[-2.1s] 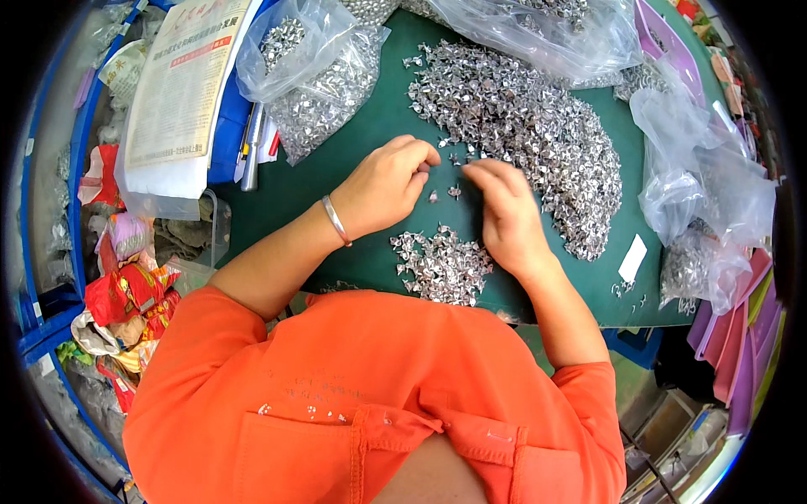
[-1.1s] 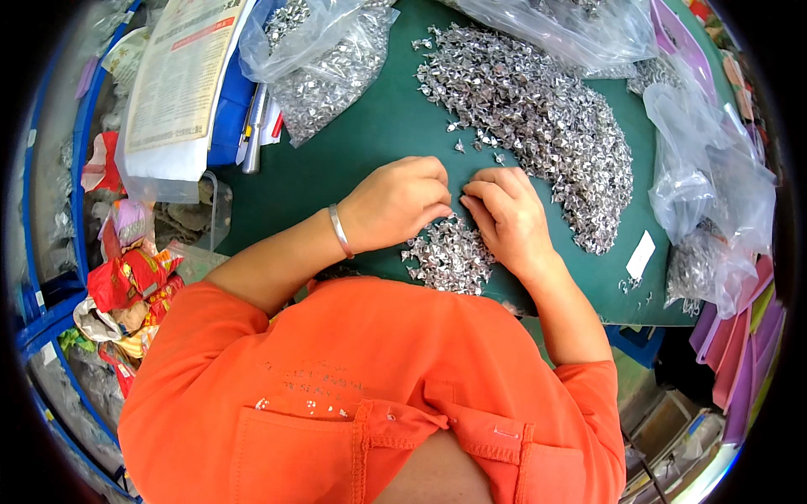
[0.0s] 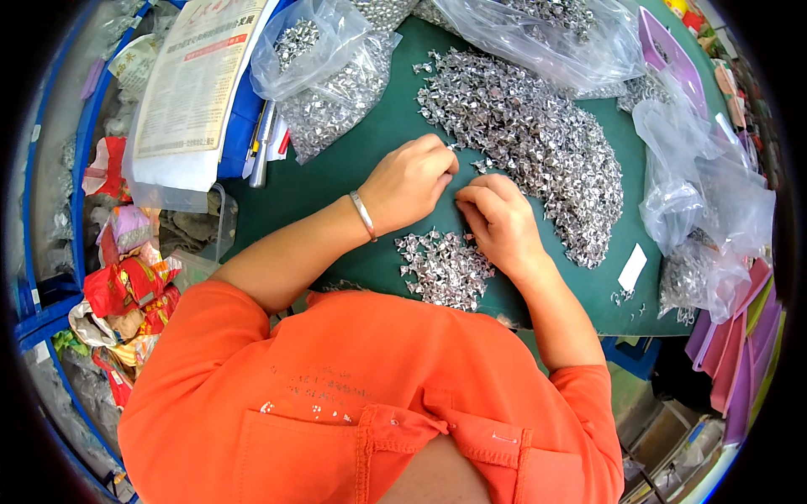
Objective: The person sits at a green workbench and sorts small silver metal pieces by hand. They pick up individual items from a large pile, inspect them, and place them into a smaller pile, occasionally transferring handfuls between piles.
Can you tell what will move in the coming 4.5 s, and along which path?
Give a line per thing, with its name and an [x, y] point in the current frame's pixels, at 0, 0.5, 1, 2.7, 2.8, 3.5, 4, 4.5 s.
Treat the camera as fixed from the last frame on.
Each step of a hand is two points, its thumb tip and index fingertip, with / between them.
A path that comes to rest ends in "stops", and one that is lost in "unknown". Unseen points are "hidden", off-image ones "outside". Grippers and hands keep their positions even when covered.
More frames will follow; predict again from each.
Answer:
small silver metal piece: hidden hidden hidden hidden hidden [453, 152] [445, 197] [449, 198]
left hand: [446, 175]/[451, 168] [435, 180]/[436, 174] [440, 191]/[438, 185] [445, 143]/[444, 136] [446, 148]/[444, 139] [444, 153]/[445, 141] [427, 189]/[436, 188] [449, 207]/[453, 197]
right hand: [469, 200]/[466, 193] [474, 202]/[472, 194] [490, 205]/[473, 178] [479, 210]/[475, 203] [478, 222]/[472, 216] [486, 226]/[477, 215] [502, 212]/[489, 189] [490, 226]/[490, 214]

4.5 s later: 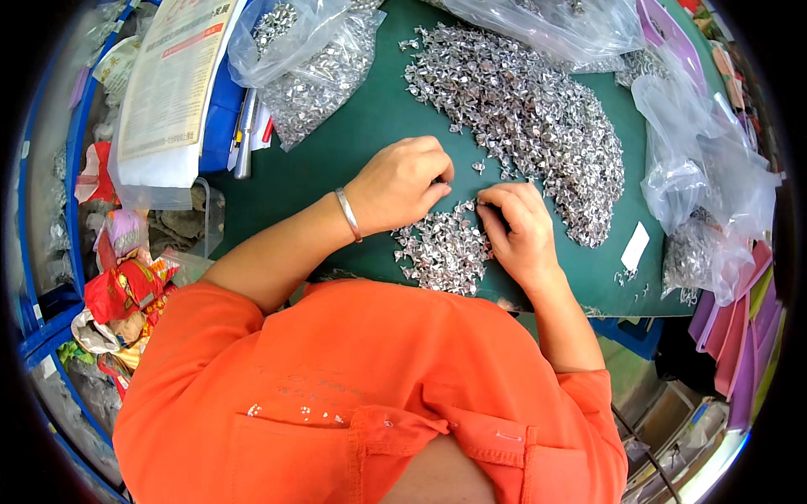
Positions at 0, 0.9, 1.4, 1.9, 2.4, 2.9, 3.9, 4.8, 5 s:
small heap of silver metal pieces: [443, 251] [443, 251] [443, 251] [443, 251] [450, 256] [441, 247] [467, 177] [419, 193] [431, 187]
left hand: [443, 187]/[447, 177] [446, 184]/[457, 160] [446, 180]/[452, 164] [283, 8]/outside [472, 224]/[479, 191] [409, 266]/[439, 205] [414, 141]/[456, 134] [423, 143]/[459, 132] [417, 145]/[449, 136]
right hand: [487, 206]/[486, 193] [494, 196]/[489, 188] [488, 179]/[485, 165] [497, 183]/[495, 174] [490, 221]/[478, 211] [436, 293]/[454, 212] [500, 157]/[499, 120] [495, 156]/[499, 148] [488, 163]/[469, 154]

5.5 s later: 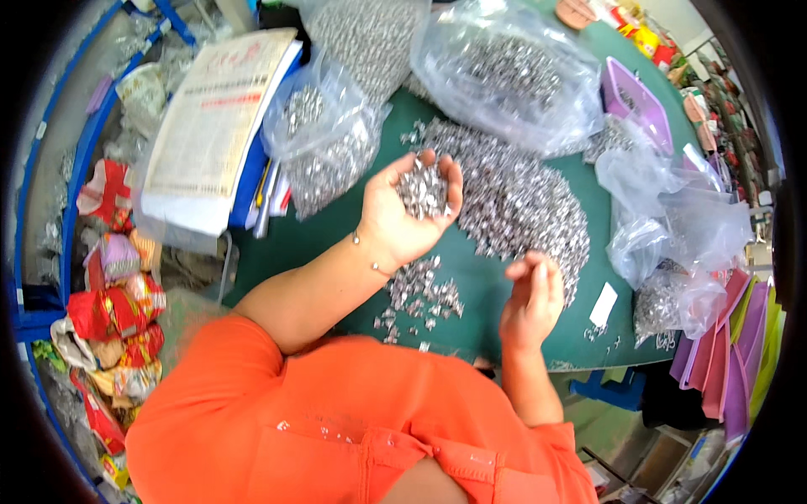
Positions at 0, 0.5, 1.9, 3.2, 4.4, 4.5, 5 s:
handful of silver metal pieces: [419, 295] [419, 295] [454, 252] hidden hidden hidden hidden
left hand: [410, 155]/[419, 154] [503, 43]/[494, 34] [423, 216]/[455, 217] [524, 30]/[521, 30] [453, 189]/[461, 179] [448, 187]/[457, 177] [413, 262]/[414, 242]
right hand: [540, 266]/[528, 255] [534, 301]/[528, 287] [495, 203]/[474, 220] [468, 277]/[474, 263] [460, 296]/[451, 288] [481, 248]/[474, 239] [459, 264]/[447, 249]

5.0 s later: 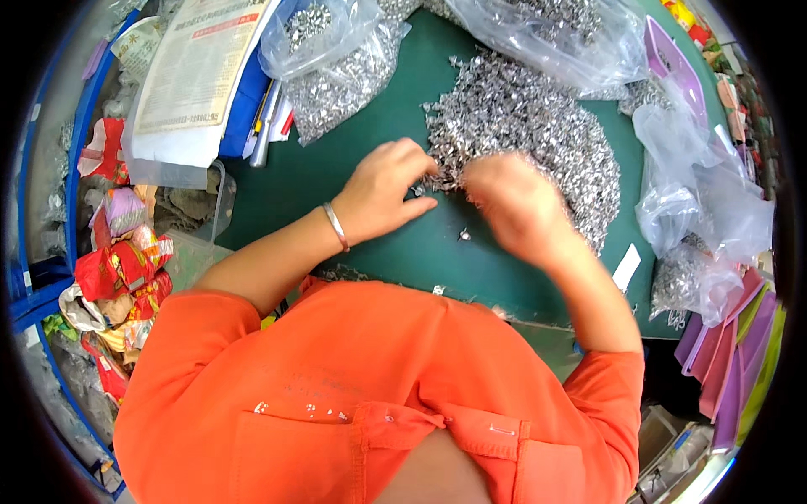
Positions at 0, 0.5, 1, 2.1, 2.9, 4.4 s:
left hand: [429, 195]/[431, 171] [419, 218]/[433, 214] [437, 231]/[441, 217] [443, 259]/[449, 252] [425, 233]/[435, 223] [423, 229]/[428, 216]
right hand: [482, 198]/[470, 181] [514, 246]/[510, 234] [480, 264]/[477, 262] [462, 260]/[465, 257] [453, 277]/[456, 272] [468, 225]/[466, 217]

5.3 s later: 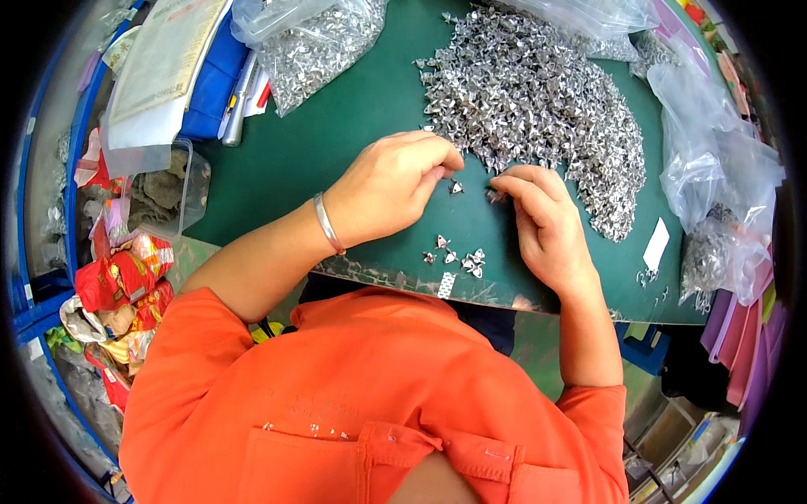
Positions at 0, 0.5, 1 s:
small silver metal piece: [455, 188] [459, 191] [459, 205]
left hand: [436, 161]/[450, 157] [445, 194]/[451, 183] [445, 212]/[447, 202]
right hand: [528, 201]/[509, 177] [495, 216]/[496, 204] [493, 220]/[491, 212]

